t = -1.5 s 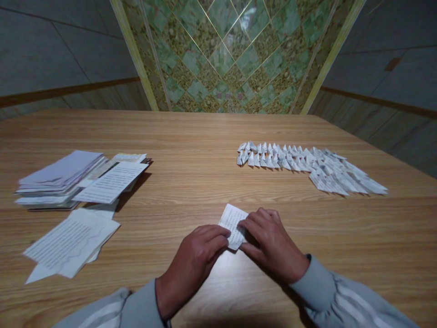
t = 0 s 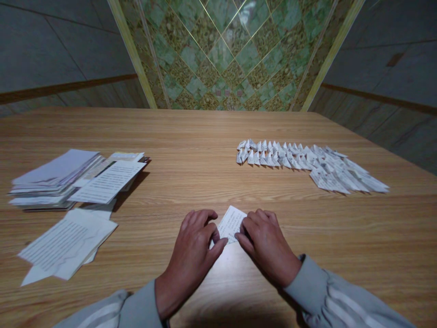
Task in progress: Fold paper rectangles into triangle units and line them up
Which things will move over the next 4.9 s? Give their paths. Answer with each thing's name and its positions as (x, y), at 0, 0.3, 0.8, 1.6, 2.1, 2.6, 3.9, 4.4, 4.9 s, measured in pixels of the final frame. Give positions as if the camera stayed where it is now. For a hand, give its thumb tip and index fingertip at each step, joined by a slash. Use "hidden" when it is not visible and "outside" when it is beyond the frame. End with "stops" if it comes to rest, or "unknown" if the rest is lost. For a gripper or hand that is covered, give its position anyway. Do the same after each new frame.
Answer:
small folded printed paper: (231, 225) (231, 224) (232, 222) (235, 228) (234, 228) (235, 231) (235, 243) stops
left hand: (221, 239)/(217, 245) (223, 239)/(221, 237) (230, 240)/(232, 239) (231, 240)/(231, 242) (222, 233)/(224, 233) (230, 249)/(238, 244) (229, 272)/(239, 265) (231, 270)/(245, 257) (231, 271)/(244, 256)
right hand: (237, 234)/(242, 235) (239, 233)/(244, 233) (238, 233)/(242, 232) (236, 237)/(240, 241) (241, 233)/(243, 234) (237, 240)/(241, 249) (245, 245)/(249, 242) stops

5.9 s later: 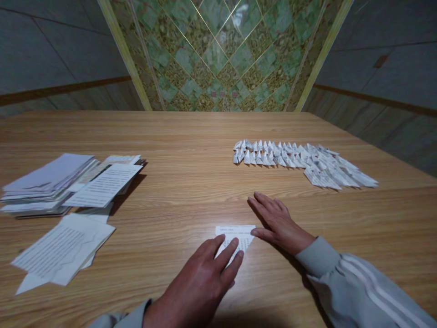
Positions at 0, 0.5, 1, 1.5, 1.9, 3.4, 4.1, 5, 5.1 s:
small folded printed paper: (236, 238) (235, 238) (237, 240) (236, 241) (236, 241) (236, 243) (235, 246) (236, 260) (236, 258)
left hand: (226, 274)/(242, 255) (227, 272)/(242, 254) (235, 280)/(247, 257) (237, 280)/(247, 257) (240, 283)/(246, 258) (238, 282)/(244, 253) (223, 243)/(227, 239) (230, 254)/(224, 252) (229, 253)/(223, 252)
right hand: (252, 231)/(247, 201) (245, 233)/(244, 227) (245, 236)/(244, 231) (243, 237)/(241, 236) (238, 237)/(244, 244) (256, 229)/(251, 229) (245, 237)/(249, 235) (242, 255)/(242, 244) (241, 256)/(239, 242)

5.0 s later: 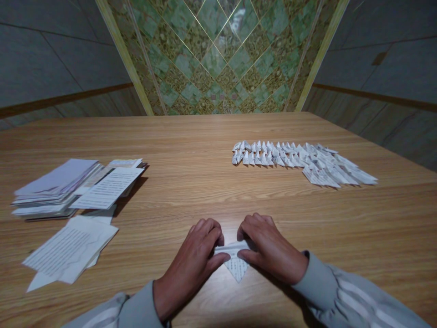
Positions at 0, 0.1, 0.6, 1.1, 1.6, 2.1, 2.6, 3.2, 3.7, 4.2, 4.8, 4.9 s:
small folded printed paper: (235, 259) (235, 257) (232, 237) (230, 232) (231, 231) (231, 230) (232, 229) (232, 230) (231, 230) (231, 221) (230, 230) (229, 232)
left hand: (229, 253)/(223, 251) (228, 251)/(222, 251) (225, 246)/(231, 240) (227, 245)/(223, 247) (223, 239)/(219, 243) (221, 239)/(217, 241) (229, 245)/(238, 238) (222, 252)/(233, 241) (217, 249)/(222, 246) (223, 225)/(222, 231) (229, 229)/(230, 236) (227, 228)/(229, 236)
right hand: (241, 254)/(240, 243) (240, 255)/(237, 240) (236, 231)/(239, 237) (237, 240)/(241, 241) (239, 233)/(243, 234) (239, 232)/(245, 231) (241, 227)/(248, 225) (240, 232)/(247, 220) (243, 229)/(241, 218) (237, 230)/(235, 222) (233, 232)/(234, 239) (233, 232)/(235, 240)

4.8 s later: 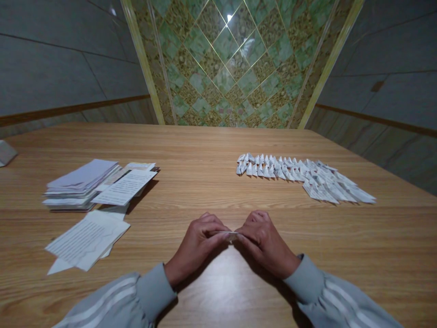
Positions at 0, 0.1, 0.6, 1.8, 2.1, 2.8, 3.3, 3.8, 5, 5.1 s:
left hand: (231, 233)/(232, 240) (229, 232)/(231, 240) (228, 231)/(226, 239) (225, 228)/(226, 228) (237, 240)/(237, 233) (234, 233)/(230, 236) (235, 234)/(232, 237) (235, 239)/(232, 239) (233, 238)/(232, 234) (232, 239)/(231, 232)
right hand: (234, 237)/(235, 244) (235, 237)/(236, 245) (232, 237)/(235, 245) (241, 231)/(237, 232) (237, 241)/(229, 232) (230, 243)/(227, 230) (229, 243)/(228, 228) (232, 239)/(231, 222) (238, 240)/(234, 222) (238, 241)/(232, 227)

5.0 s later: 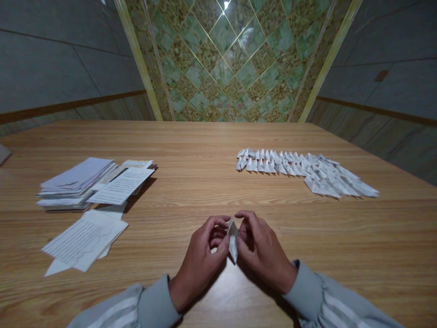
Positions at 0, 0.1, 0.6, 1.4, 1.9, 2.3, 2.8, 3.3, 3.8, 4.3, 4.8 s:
small folded printed paper: (233, 241) (232, 241) (230, 235) (227, 240) (229, 245) (230, 252) (230, 242) (233, 240) (232, 228) (230, 229) (230, 235)
left hand: (234, 236)/(232, 232) (233, 236)/(232, 229) (235, 236)/(234, 222) (226, 236)/(224, 234) (226, 240)/(228, 245) (231, 244)/(231, 242) (234, 235)/(234, 238) (230, 234)/(230, 232) (226, 226)/(230, 231) (227, 229)/(223, 235) (228, 231)/(230, 231)
right hand: (239, 237)/(234, 219) (239, 238)/(232, 224) (236, 240)/(226, 226) (239, 239)/(230, 238) (238, 232)/(233, 229) (234, 233)/(236, 237) (236, 231)/(238, 236) (238, 228)/(238, 234) (241, 231)/(238, 230) (241, 230)/(238, 233) (240, 231)/(239, 235)

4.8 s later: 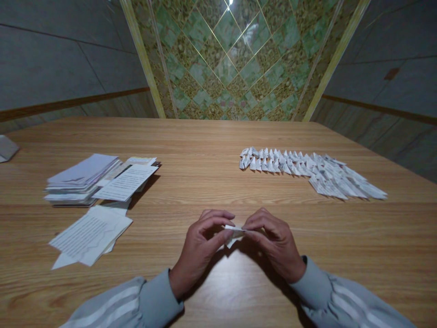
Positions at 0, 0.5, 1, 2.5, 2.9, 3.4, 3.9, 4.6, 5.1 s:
small folded printed paper: (234, 234) (237, 243) (236, 244) (243, 231) (243, 231) (241, 232) (238, 224) (244, 235) (245, 234)
left hand: (232, 230)/(234, 230) (236, 232)/(235, 241) (234, 228)/(233, 237) (237, 238)/(243, 236) (237, 237)/(241, 237) (236, 235)/(231, 234) (234, 230)/(236, 225) (241, 243)/(244, 244) (238, 236)/(240, 246)
right hand: (245, 230)/(243, 235) (240, 229)/(242, 241) (240, 231)/(243, 243) (250, 221)/(247, 230) (249, 220)/(247, 230) (248, 222)/(246, 232) (246, 224)/(246, 227) (242, 227)/(244, 232) (246, 224)/(248, 231)

